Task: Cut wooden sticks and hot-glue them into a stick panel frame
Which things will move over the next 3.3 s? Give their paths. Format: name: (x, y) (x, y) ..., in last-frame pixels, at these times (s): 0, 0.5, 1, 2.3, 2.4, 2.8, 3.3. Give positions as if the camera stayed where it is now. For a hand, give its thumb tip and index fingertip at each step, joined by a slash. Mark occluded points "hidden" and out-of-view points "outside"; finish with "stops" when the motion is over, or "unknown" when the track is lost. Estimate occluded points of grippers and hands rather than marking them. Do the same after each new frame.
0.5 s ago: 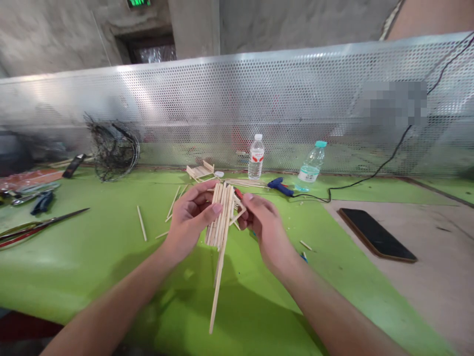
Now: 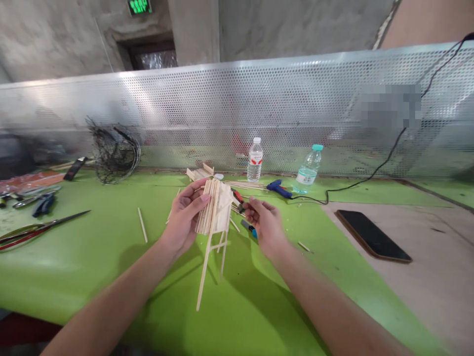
wooden stick panel frame: (214, 211) (215, 210) (216, 209) (209, 203) (209, 203) (206, 197) (213, 204)
blue hot glue gun: (278, 188) (278, 188) (278, 188) (278, 188) (278, 188) (271, 184) (265, 207)
left hand: (211, 198)/(209, 182) (209, 196)/(206, 180) (208, 195)/(206, 179) (204, 191)/(200, 179) (203, 190)/(199, 178) (200, 188)/(195, 177) (208, 192)/(205, 181)
right hand: (248, 199)/(250, 203) (247, 197)/(249, 204) (245, 199)/(248, 203) (274, 192)/(279, 183) (276, 193)/(280, 186) (278, 191)/(278, 191) (283, 225)/(279, 201)

